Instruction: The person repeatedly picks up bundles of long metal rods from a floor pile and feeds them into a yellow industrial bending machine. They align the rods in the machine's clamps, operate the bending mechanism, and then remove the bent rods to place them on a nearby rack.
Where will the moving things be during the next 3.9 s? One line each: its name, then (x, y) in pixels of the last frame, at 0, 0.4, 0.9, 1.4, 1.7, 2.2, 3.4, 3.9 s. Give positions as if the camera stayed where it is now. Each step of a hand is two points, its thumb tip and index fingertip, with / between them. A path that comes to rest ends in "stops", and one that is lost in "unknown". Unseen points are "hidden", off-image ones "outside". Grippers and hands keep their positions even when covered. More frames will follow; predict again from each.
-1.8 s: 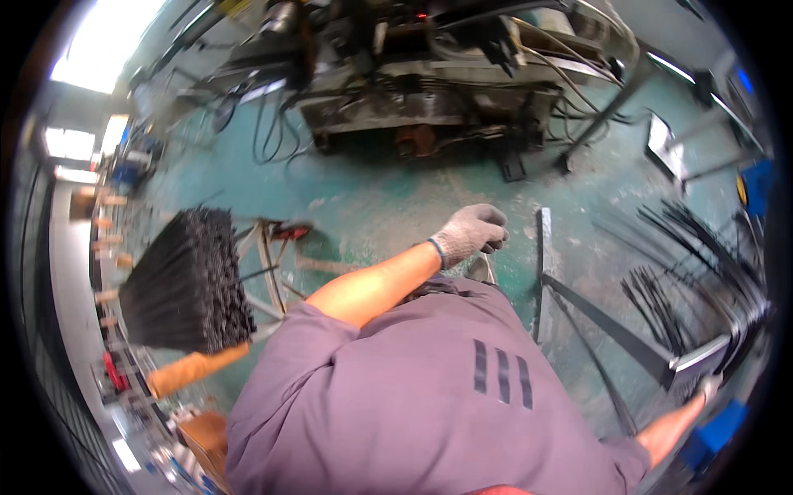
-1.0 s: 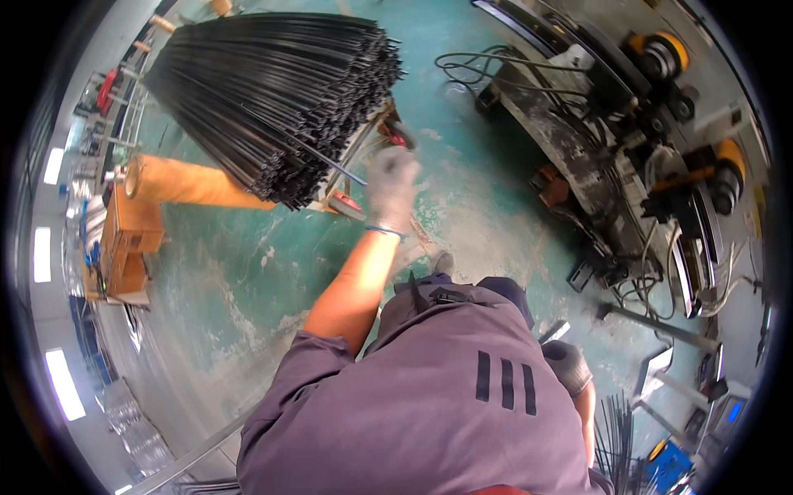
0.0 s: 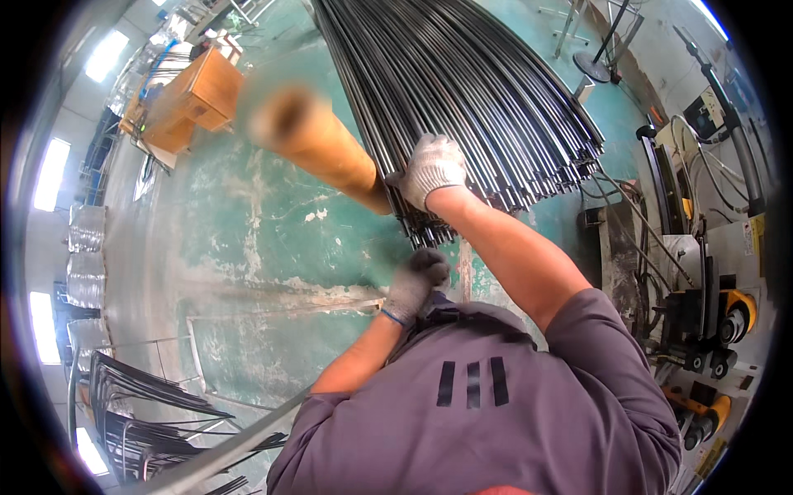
bundle of black metal rods: (390, 105) (389, 104) (414, 98) (489, 129) (534, 217) (641, 300) (692, 354) (687, 347)
left hand: (439, 268)/(441, 263) (416, 268)/(419, 267) (411, 232)/(422, 235) (453, 124)/(468, 136) (510, 138)/(516, 148) (658, 163)/(658, 165) (681, 160)/(686, 172) (688, 190)/(688, 201)
right hand: (399, 174)/(436, 150) (408, 172)/(429, 167) (445, 141)/(447, 157) (570, 315)/(584, 312) (599, 409)/(606, 401) (605, 460)/(613, 457) (685, 404)/(682, 404) (685, 392)/(683, 389)

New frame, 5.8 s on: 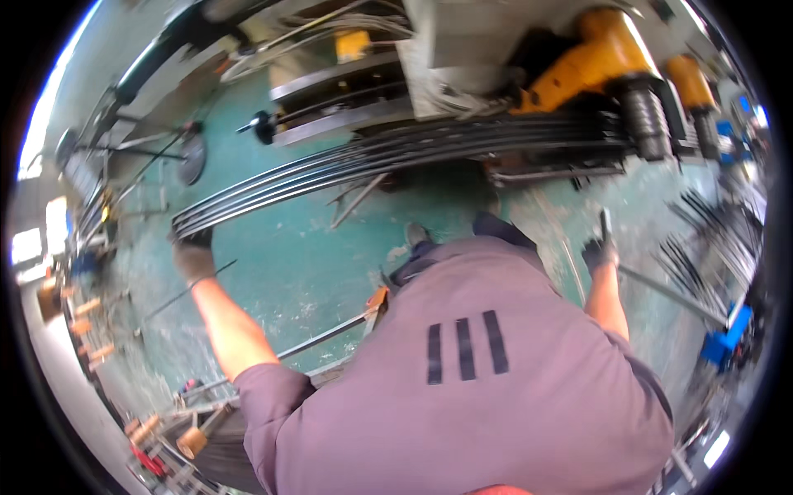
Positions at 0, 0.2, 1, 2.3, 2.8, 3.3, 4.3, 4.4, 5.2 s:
bundle of black metal rods: (595, 130) (624, 143) (592, 139) (649, 124) (673, 137) (685, 147) (682, 140) (681, 139) (669, 144)
left hand: (171, 232)/(184, 214) (166, 243)/(178, 220) (387, 185)/(397, 180) (298, 65)/(273, 33) unknown
right hand: (596, 238)/(591, 234) (591, 236)/(592, 234) (594, 188)/(587, 193) (658, 107)/(655, 107) (656, 104)/(651, 103) (662, 111)/(655, 109) (662, 108)/(655, 107) (662, 107)/(654, 107) (636, 110)/(630, 108)

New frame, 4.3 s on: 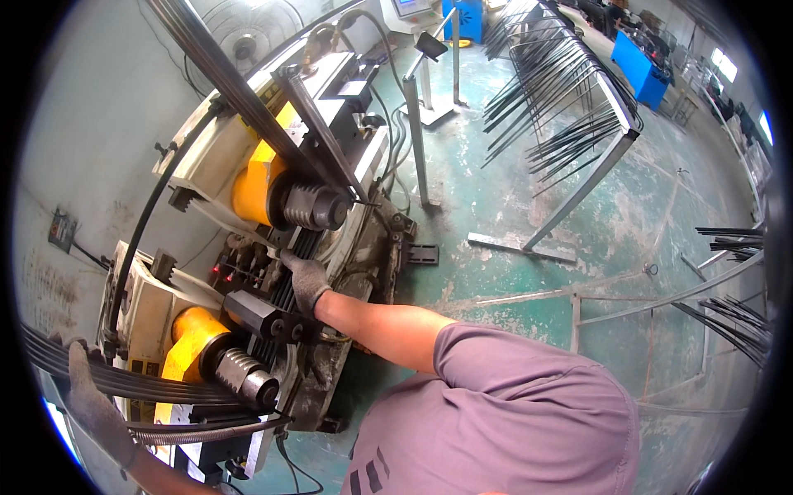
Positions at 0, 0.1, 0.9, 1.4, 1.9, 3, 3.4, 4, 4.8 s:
bundle of black metal rods: (290, 275) (290, 275) (293, 298) (282, 300) (286, 300) (637, 212) (628, 121) hidden hidden
left hand: (70, 349)/(68, 338) (70, 350)/(68, 339) (77, 382)/(65, 363) (78, 395)/(76, 382) (80, 400)/(78, 379) (474, 351)/(476, 340) (516, 278)/(506, 276) (509, 380)/(498, 380) (565, 462)/(560, 461)
right hand: (284, 247)/(282, 261) (284, 247)/(281, 261) (298, 263)/(295, 269) (300, 267)/(297, 272) (297, 268)/(294, 272) (630, 151)/(630, 158) (599, 126)/(602, 120) (524, 276)/(520, 268) outside

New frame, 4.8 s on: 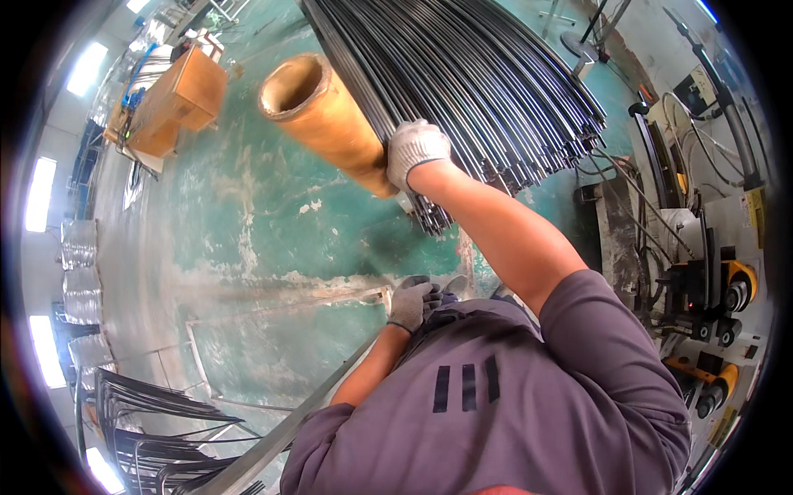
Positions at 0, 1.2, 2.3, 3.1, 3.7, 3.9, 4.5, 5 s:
bundle of black metal rods: (378, 93) (457, 80) (654, 288) (697, 319) (688, 324) (690, 320) (685, 332) (695, 295)
left hand: (426, 281)/(425, 275) (472, 186)/(476, 185) (687, 243)/(688, 245) (695, 173)/(694, 185) (686, 165)/(686, 175) (689, 175)/(688, 182) (690, 172)/(689, 180) (665, 114)/(668, 126)
right hand: (404, 168)/(416, 136) (556, 243)/(568, 264) (627, 400)/(632, 386) (690, 375)/(687, 374) (688, 356)/(681, 358) (689, 373)/(686, 371) (670, 367)/(671, 372) (664, 406)/(663, 392)

